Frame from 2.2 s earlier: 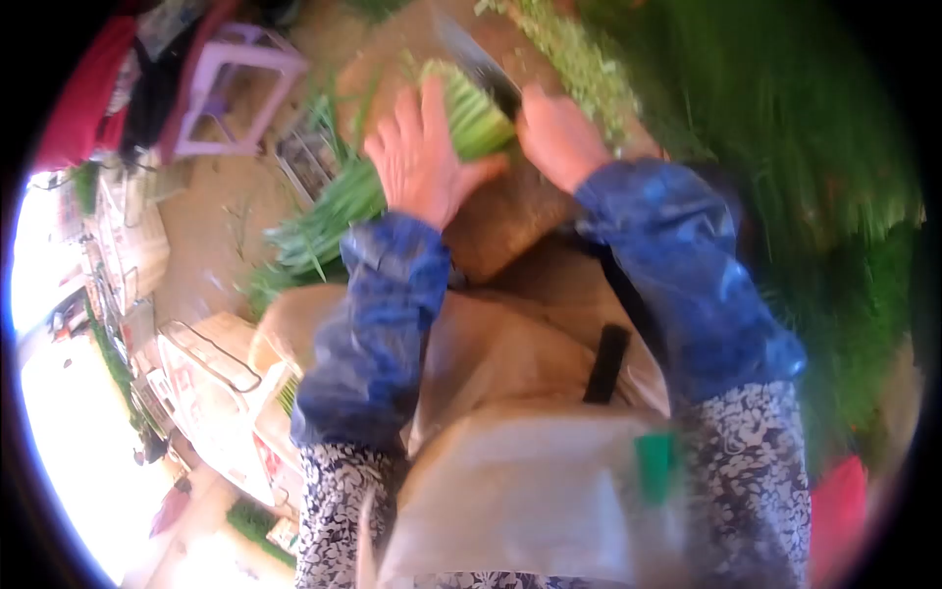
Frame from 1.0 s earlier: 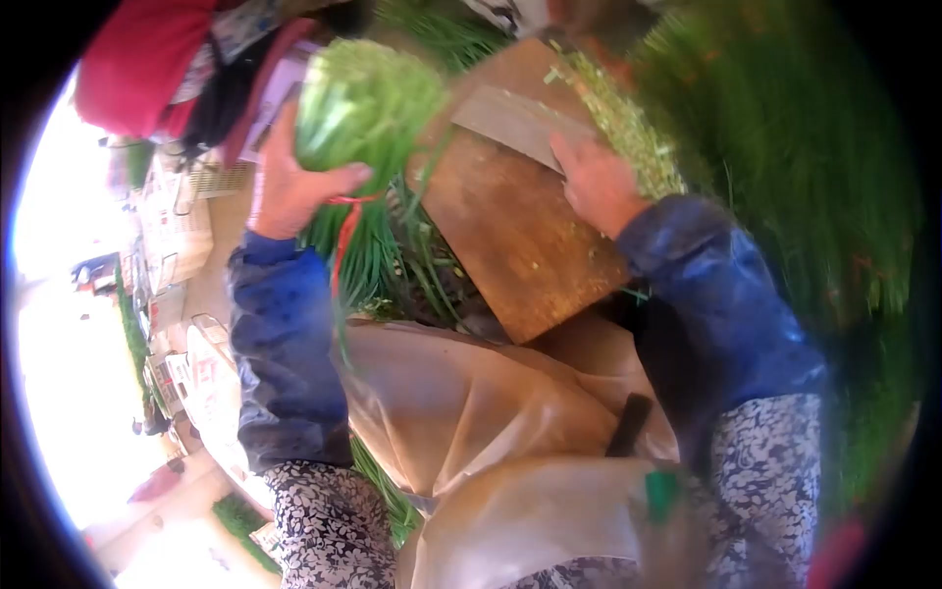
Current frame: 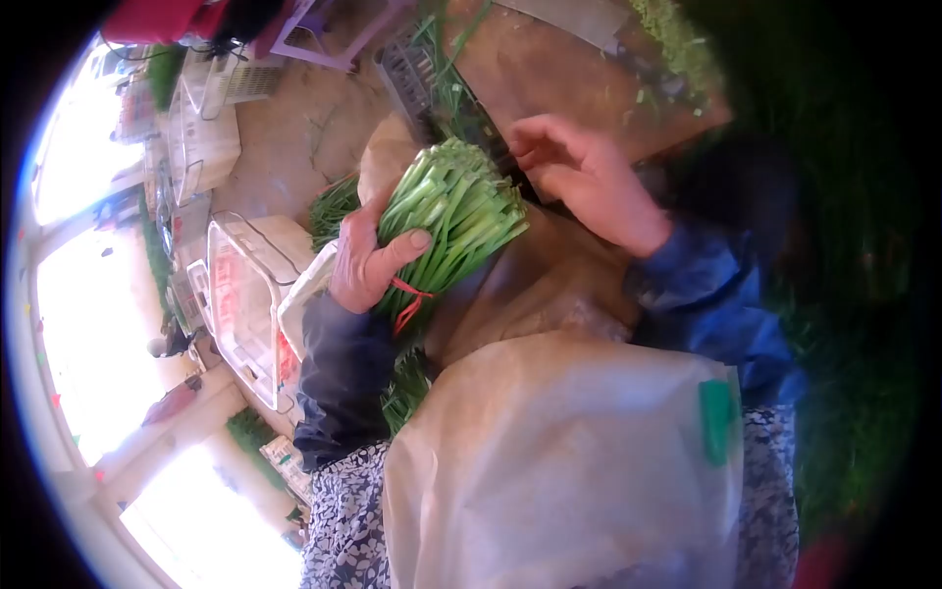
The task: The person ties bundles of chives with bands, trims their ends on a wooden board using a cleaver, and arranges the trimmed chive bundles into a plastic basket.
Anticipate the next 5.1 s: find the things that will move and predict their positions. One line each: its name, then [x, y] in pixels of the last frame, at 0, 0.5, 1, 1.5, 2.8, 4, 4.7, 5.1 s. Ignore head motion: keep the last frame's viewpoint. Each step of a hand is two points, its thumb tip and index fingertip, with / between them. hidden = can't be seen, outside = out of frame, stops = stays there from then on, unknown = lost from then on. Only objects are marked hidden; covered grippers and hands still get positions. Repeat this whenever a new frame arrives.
chive bundle tied with a red band: [434, 250] [430, 249] [433, 244] [439, 241] [445, 242] [415, 235] stops
left hand: [431, 238]/[417, 175] [435, 302]/[373, 218] [434, 301]/[382, 214] [434, 297]/[384, 210] [438, 292]/[393, 207] [413, 287]/[400, 233] [410, 288]/[398, 233] [412, 293]/[388, 213]
right hand: [531, 188]/[502, 153] [553, 122]/[554, 119] [547, 141]/[562, 132] [553, 161]/[560, 147] [579, 124]/[596, 124] [526, 173]/[517, 152] [498, 174]/[502, 170] [557, 208]/[555, 195]

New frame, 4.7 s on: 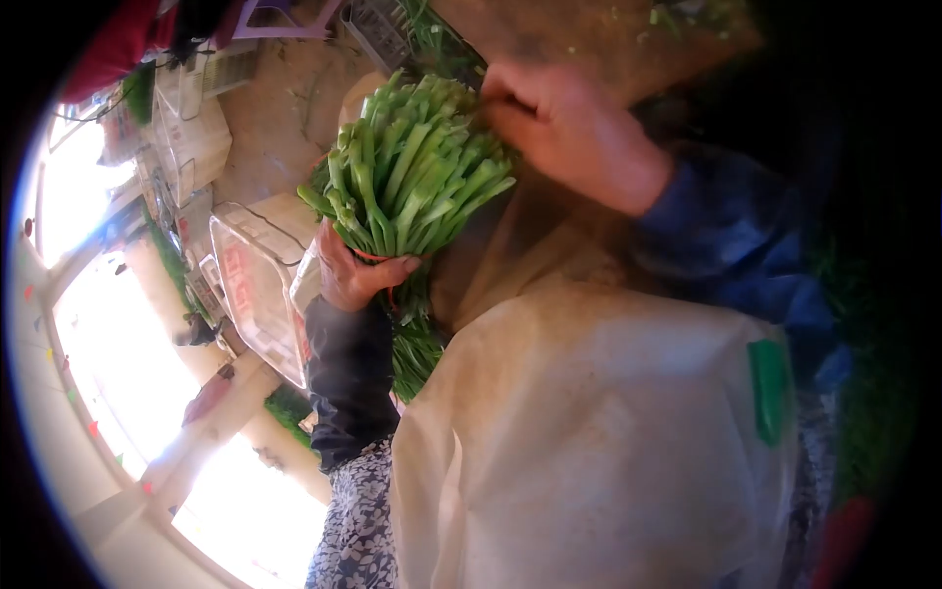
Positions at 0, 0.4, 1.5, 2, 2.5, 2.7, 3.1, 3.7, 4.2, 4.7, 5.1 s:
chive bundle tied with a red band: [405, 203] [411, 203] [424, 219] [398, 220] [393, 217] [395, 213] [423, 208] [394, 216] [335, 201] [154, 172] [453, 223]
left hand: [407, 262]/[387, 201] [409, 269]/[372, 181] [413, 278]/[375, 200] [421, 280]/[373, 195] [421, 280]/[376, 194] [420, 276]/[374, 192] [418, 275]/[369, 186] [422, 270]/[364, 177] [352, 243]/[310, 169] [186, 364]/[140, 293] [347, 337]/[335, 323]
right hand: [489, 118]/[496, 113] [570, 151]/[566, 136] [468, 71]/[463, 57] [433, 196]/[426, 148] [415, 204]/[416, 187] [420, 186]/[427, 182] [548, 84]/[534, 70] [416, 175]/[416, 156] [596, 20]/[597, 16] [339, 513]/[288, 554] [437, 326]/[415, 326]

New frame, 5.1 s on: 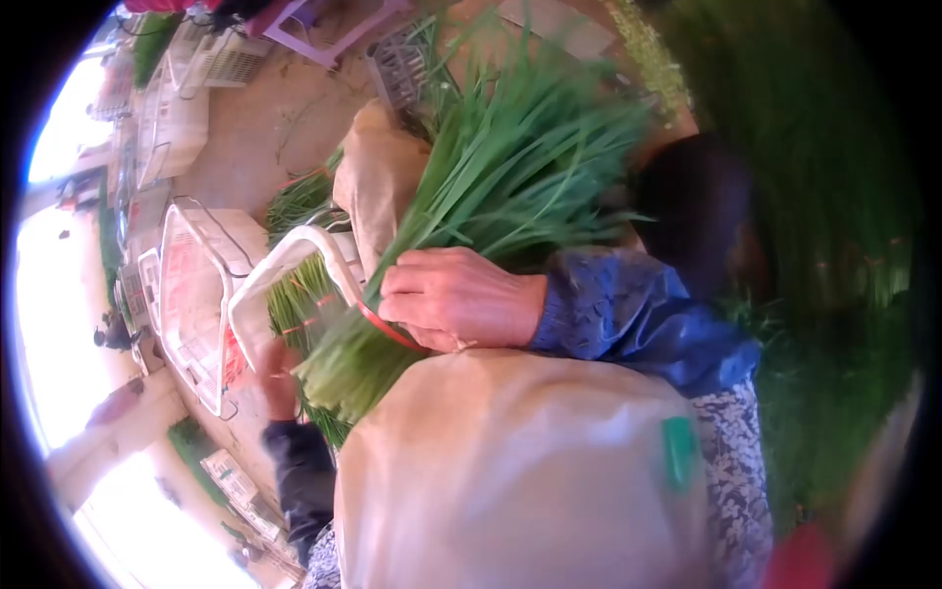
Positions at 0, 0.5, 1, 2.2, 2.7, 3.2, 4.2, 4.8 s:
chive bundle tied with a red band: [449, 228] [460, 225] [443, 229] [445, 248] [385, 251] [390, 251] [380, 256] [356, 246]
left hand: [286, 355]/[277, 338] [395, 352]/[374, 247] [435, 261]/[413, 163] [437, 244]/[404, 158] [348, 229]/[317, 170] [345, 233]/[316, 178] [338, 259]/[305, 200] [328, 258]/[290, 189]
right hand: [413, 320]/[397, 312] [462, 323]/[457, 298] [472, 319]/[447, 300] [642, 134]/[640, 126] [462, 311]/[432, 261] [458, 323]/[433, 264] [468, 322]/[437, 264] [467, 311]/[430, 249]

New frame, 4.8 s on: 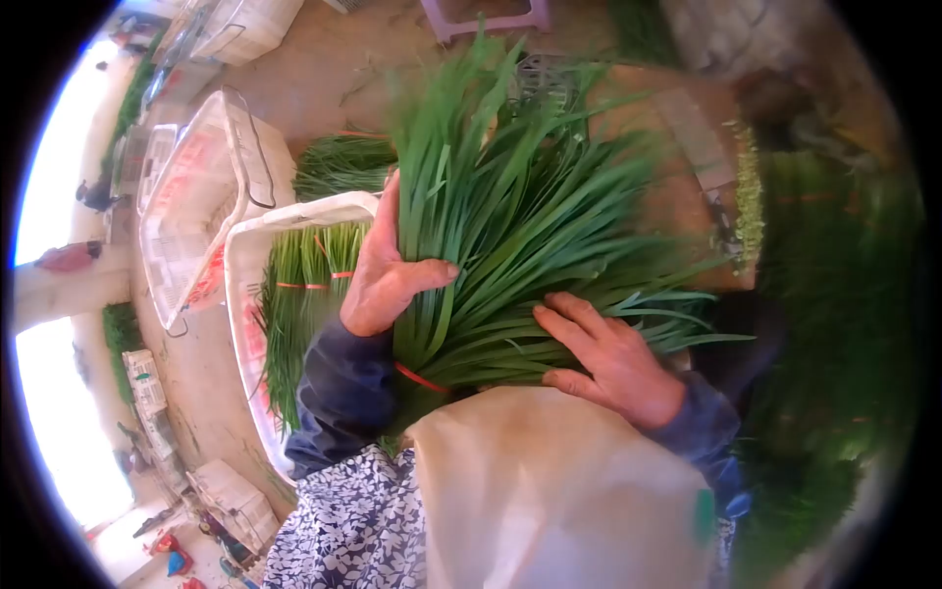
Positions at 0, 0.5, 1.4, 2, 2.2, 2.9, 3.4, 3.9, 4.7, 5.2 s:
chive bundle tied with a red band: [478, 272] [482, 319] [566, 163] [611, 155] [589, 173] [609, 188] [616, 194] [597, 176] [655, 179] [646, 135]
left hand: [447, 271]/[422, 166] [414, 396]/[414, 294] [507, 134]/[565, 90] [558, 175]/[581, 93] [486, 164]/[521, 79] [473, 79]/[555, 67] [543, 115]/[580, 85] [540, 118]/[557, 92] [629, 147]/[537, 63] [719, 119]/outside
right hand: [555, 380]/[546, 309] [488, 371]/[426, 271] [602, 209]/[643, 152] [590, 105]/outside [549, 129]/outside [630, 47]/[609, 3] [625, 42]/[632, 20] [578, 208]/[649, 126] [662, 215]/[675, 128] [677, 177]/[691, 88]

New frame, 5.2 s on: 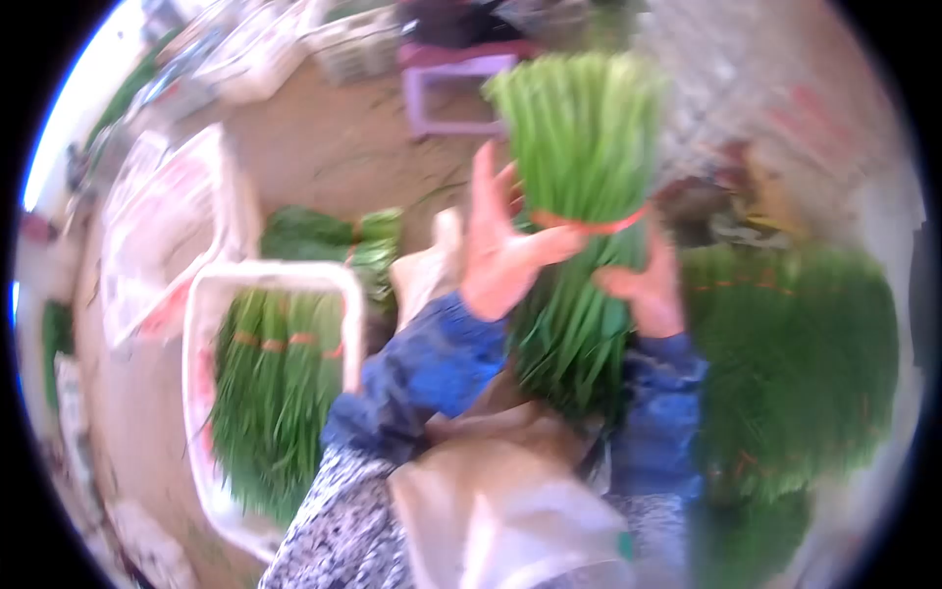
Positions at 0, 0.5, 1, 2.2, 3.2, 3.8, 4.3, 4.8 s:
chive bundle tied with a red band: [577, 243] [151, 354] [205, 384] [220, 350] [220, 348] [223, 366] [209, 356] [221, 361]
left hand: [623, 233]/[535, 107] [149, 319]/[109, 220] [201, 380]/[164, 352] [233, 341]/[205, 322] [232, 329]/[210, 309] [237, 406]/[208, 384] [203, 356]/[183, 334] [231, 360]/[204, 333]
right hand: [598, 273]/[616, 206] [249, 257]/[224, 185] [272, 339]/[267, 329] [246, 366]/[239, 337] [226, 319]/[213, 314] [234, 321]/[215, 316] [232, 328]/[219, 325] [254, 333]/[236, 332]

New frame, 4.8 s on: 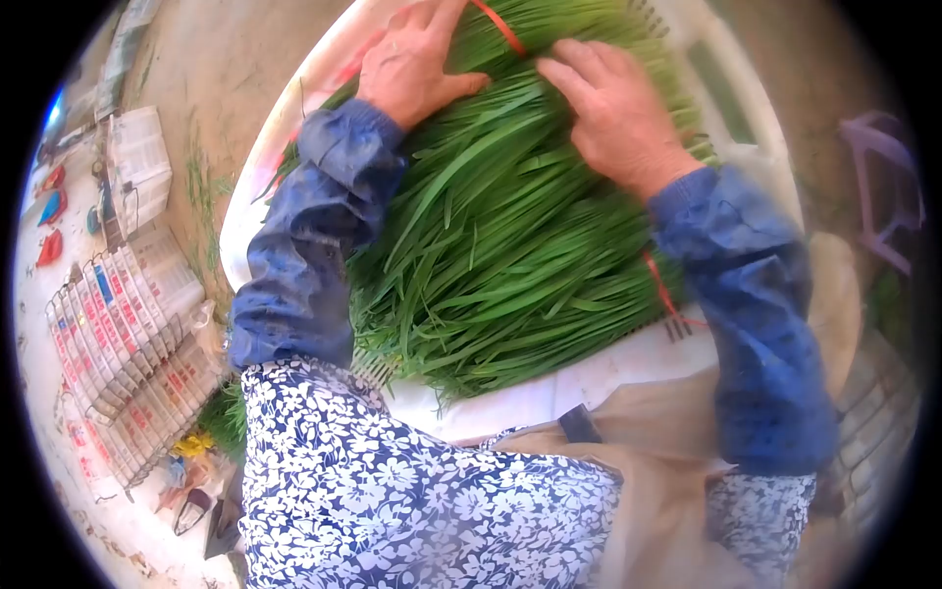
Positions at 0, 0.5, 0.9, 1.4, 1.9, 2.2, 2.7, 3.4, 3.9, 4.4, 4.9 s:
chive bundle tied with a red band: [449, 59] [480, 46] [455, 14] [152, 140] [228, 114] [433, 50] [449, 61] [441, 70] [405, 98] stops
left hand: [476, 80]/outside [542, 45]/outside [462, 24]/outside unknown
right hand: [583, 100]/[553, 62] [584, 115]/[557, 67] [571, 115]/[551, 76] [437, 61]/[465, 26] [474, 129]/[463, 85] [475, 140]/[491, 101] [485, 145]/[494, 108] [529, 138]/[522, 75] [545, 132]/[525, 110] [511, 125]/[505, 115] [521, 113]/[518, 112]

